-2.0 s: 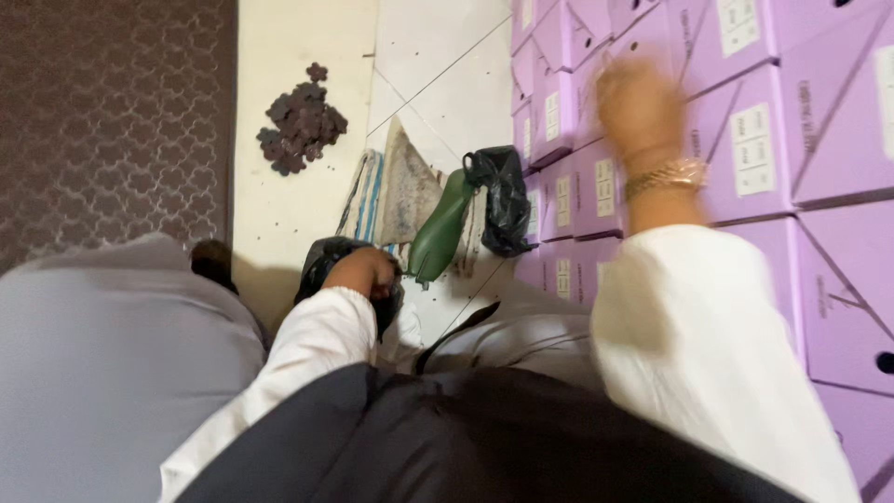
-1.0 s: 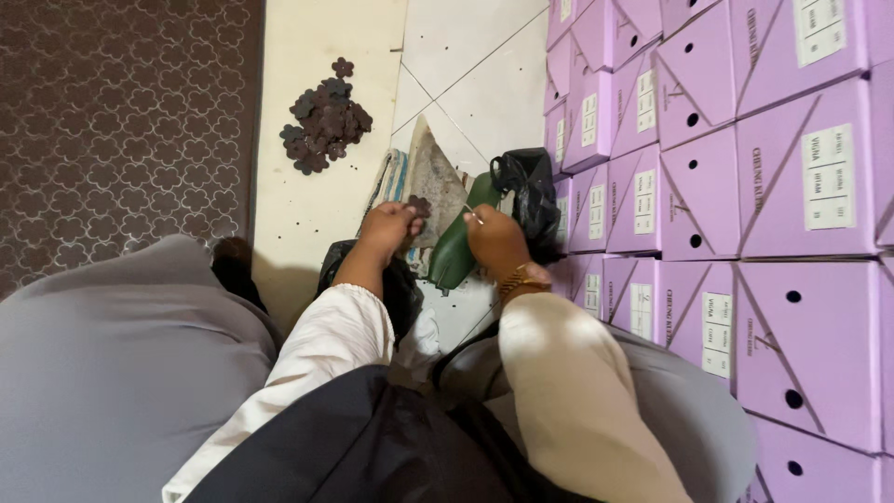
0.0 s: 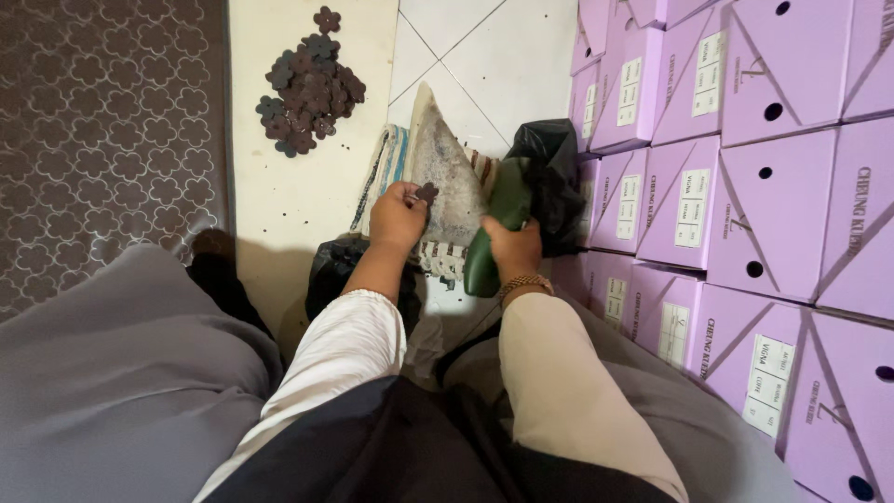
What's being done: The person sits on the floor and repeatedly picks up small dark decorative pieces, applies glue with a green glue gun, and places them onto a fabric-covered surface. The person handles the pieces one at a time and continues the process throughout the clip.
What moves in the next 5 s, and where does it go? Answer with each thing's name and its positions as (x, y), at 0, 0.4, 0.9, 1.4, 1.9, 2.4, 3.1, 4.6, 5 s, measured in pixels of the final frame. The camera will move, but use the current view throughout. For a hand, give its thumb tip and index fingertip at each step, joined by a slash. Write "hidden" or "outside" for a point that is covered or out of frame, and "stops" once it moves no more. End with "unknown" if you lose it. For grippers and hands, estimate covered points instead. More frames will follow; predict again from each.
green plastic shoe last: (499, 224) (528, 228) (510, 253) stops
thin metal hole punch: hidden hidden hidden (443, 200) (465, 157) (487, 116) (516, 129) (452, 209) (447, 210)
dark brown flower cutout: (426, 191) (421, 186) (414, 195) (418, 198) (414, 199) (413, 212) (403, 234) (424, 202) (421, 201)
left hand: (423, 202)/(416, 194) (416, 195)/(408, 197) (408, 202)/(395, 197) (411, 207)/(413, 197) (405, 209)/(408, 200) (404, 226)/(406, 213) (396, 249)/(396, 236) (422, 207)/(399, 203) (419, 207)/(395, 204)
right hand: (485, 218)/(516, 216) (535, 225)/(558, 231) (489, 214)/(499, 204) (432, 211)/(447, 179) (463, 202)/(469, 186) (480, 169)/(488, 144) (498, 157)/(506, 146) (440, 205)/(439, 199) (433, 210)/(434, 203)

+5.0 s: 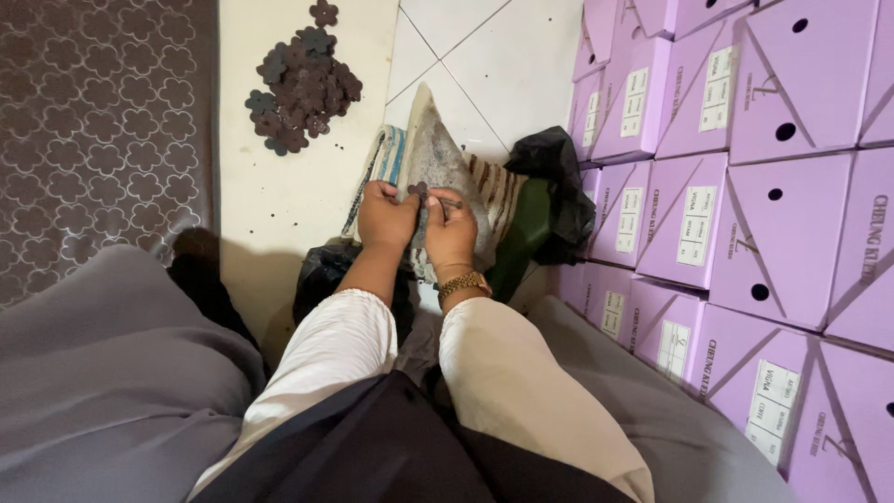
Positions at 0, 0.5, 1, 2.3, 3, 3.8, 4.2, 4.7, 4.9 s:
green plastic shoe last: (524, 232) (524, 232) (524, 232) (524, 232) (524, 232) (524, 232) (535, 227) (548, 219) (555, 208)
thin metal hole punch: (444, 200) (446, 200) (442, 199) (438, 184) (446, 187) (429, 188) (436, 186) (443, 191) (450, 181)
left hand: (416, 198)/(392, 194) (409, 200)/(389, 194) (412, 198)/(388, 192) (423, 192)/(422, 157) (405, 210)/(389, 168) (423, 191)/(430, 168) (436, 190)/(439, 181) (443, 194)/(445, 185) (448, 183)/(449, 177)
right hand: (430, 201)/(431, 194) (431, 201)/(431, 193) (430, 200)/(429, 194) (438, 184)/(442, 180) (442, 189)/(444, 183) (437, 200)/(459, 183) (512, 237)/(545, 244) (524, 227)/(545, 240) (531, 223)/(549, 224)

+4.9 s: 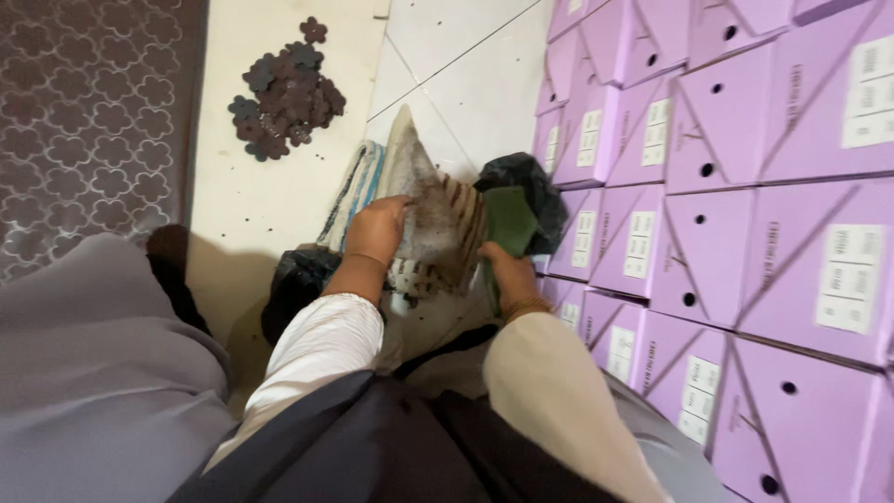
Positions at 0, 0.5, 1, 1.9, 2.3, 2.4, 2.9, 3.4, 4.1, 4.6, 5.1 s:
green plastic shoe last: (507, 235) (444, 228) (471, 214) (500, 212) (433, 244) (431, 245) (499, 229) (430, 243) (426, 251) (419, 253) (482, 219)
left hand: (406, 206)/(408, 199) (405, 202)/(414, 193) (402, 208)/(412, 198) (396, 217)/(408, 206) stops
right hand: (484, 247)/(500, 247) (420, 255)/(456, 226) (427, 239)/(473, 213) (431, 235)/(473, 208) (414, 265)/(451, 223) (411, 264)/(449, 222) (424, 239)/(468, 213) (406, 260)/(451, 220) (407, 266)/(442, 223) (416, 257)/(456, 224) (433, 238)/(487, 207)

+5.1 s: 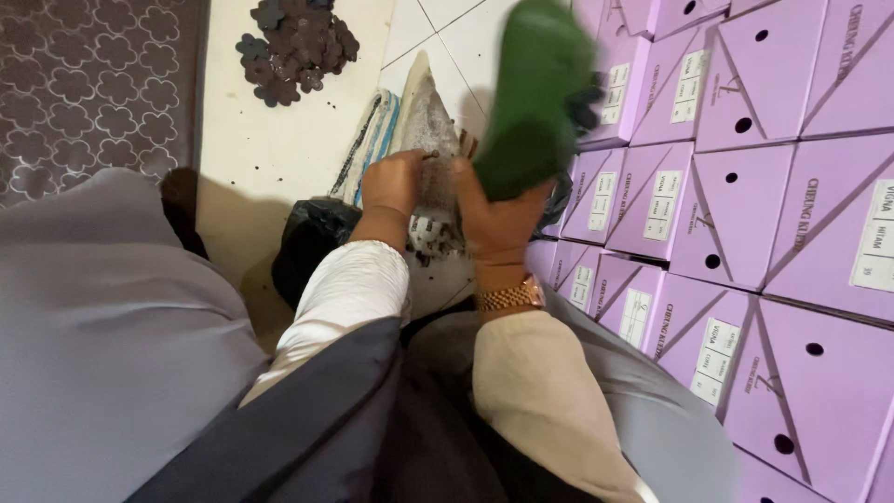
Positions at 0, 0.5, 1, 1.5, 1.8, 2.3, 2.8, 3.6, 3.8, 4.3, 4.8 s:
green plastic shoe last: (529, 126) (483, 185) (469, 204) (452, 204) (459, 210) stops
thin metal hole punch: (427, 156) (426, 155) (418, 161) (417, 154) (453, 149) (457, 150) (456, 157) (432, 173) (429, 173) (413, 167) (406, 163)
dark brown flower cutout: hidden hidden hidden hidden (448, 146) (446, 133) (446, 139) (358, 118) hidden hidden hidden
left hand: (413, 162)/(423, 158) (417, 157)/(423, 152) (413, 174)/(412, 152) (417, 155)/(419, 150) (443, 139)/(450, 130) (442, 140)/(446, 124) (438, 145)/(436, 134) (360, 109)/(356, 106) (333, 72)/(317, 70) (319, 235)/(312, 238) (323, 223)/(317, 225)
right hand: (457, 173)/(516, 142) (448, 204)/(483, 185) (435, 211)/(477, 210) (443, 203)/(481, 202) (453, 172)/(479, 150) (464, 168)/(471, 160) (468, 166)/(456, 178) (444, 179)/(431, 197) (442, 181)/(427, 199) (417, 176)/(402, 192) (404, 170)/(391, 184)

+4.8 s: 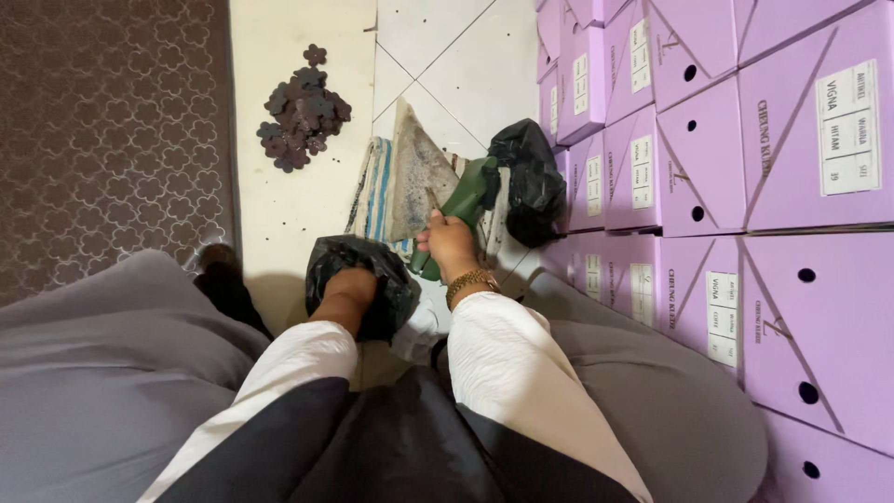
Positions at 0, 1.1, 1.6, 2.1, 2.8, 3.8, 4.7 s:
thin metal hole punch: (433, 201) (435, 204) (451, 205) (434, 217) (443, 205) (445, 202) (438, 218)
dark brown flower cutout: hidden (397, 214) (416, 214) (414, 220) (417, 206) (422, 207) (424, 217)
left hand: (371, 269)/(368, 274) (389, 221)/(390, 212) (408, 218)/(415, 203) (414, 228)/(410, 209) (410, 206)/(405, 203) (413, 208)/(411, 209) (420, 229)/(413, 216)
right hand: (432, 208)/(424, 223) (431, 208)/(428, 215) (445, 219)/(449, 220) (442, 220)/(445, 216) (452, 212)/(454, 208) (458, 210)/(458, 204) (447, 222)/(448, 216)

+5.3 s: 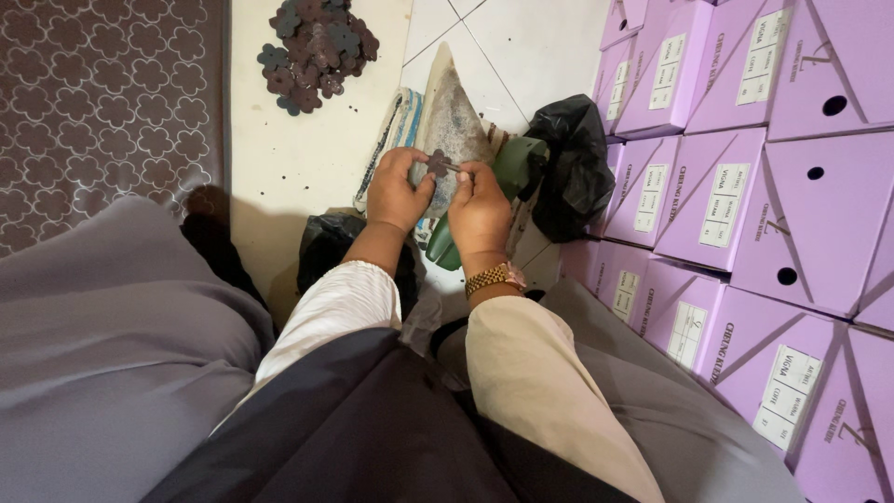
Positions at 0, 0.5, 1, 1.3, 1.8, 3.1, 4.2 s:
green plastic shoe last: (486, 197) (486, 197) (486, 197) (486, 197) (486, 197) (517, 197) (474, 181)
left hand: (431, 177)/(423, 160) (416, 169)/(400, 138) (437, 172)/(431, 146) (445, 170)/(447, 150) (444, 169)/(448, 157) (453, 160)/(461, 152) (453, 149)/(453, 154)
right hand: (462, 173)/(463, 166) (455, 169)/(454, 161) (453, 169)/(453, 161) (450, 170)/(451, 162) (445, 168)/(457, 150) (484, 202)/(534, 200) (451, 219)/(485, 183)

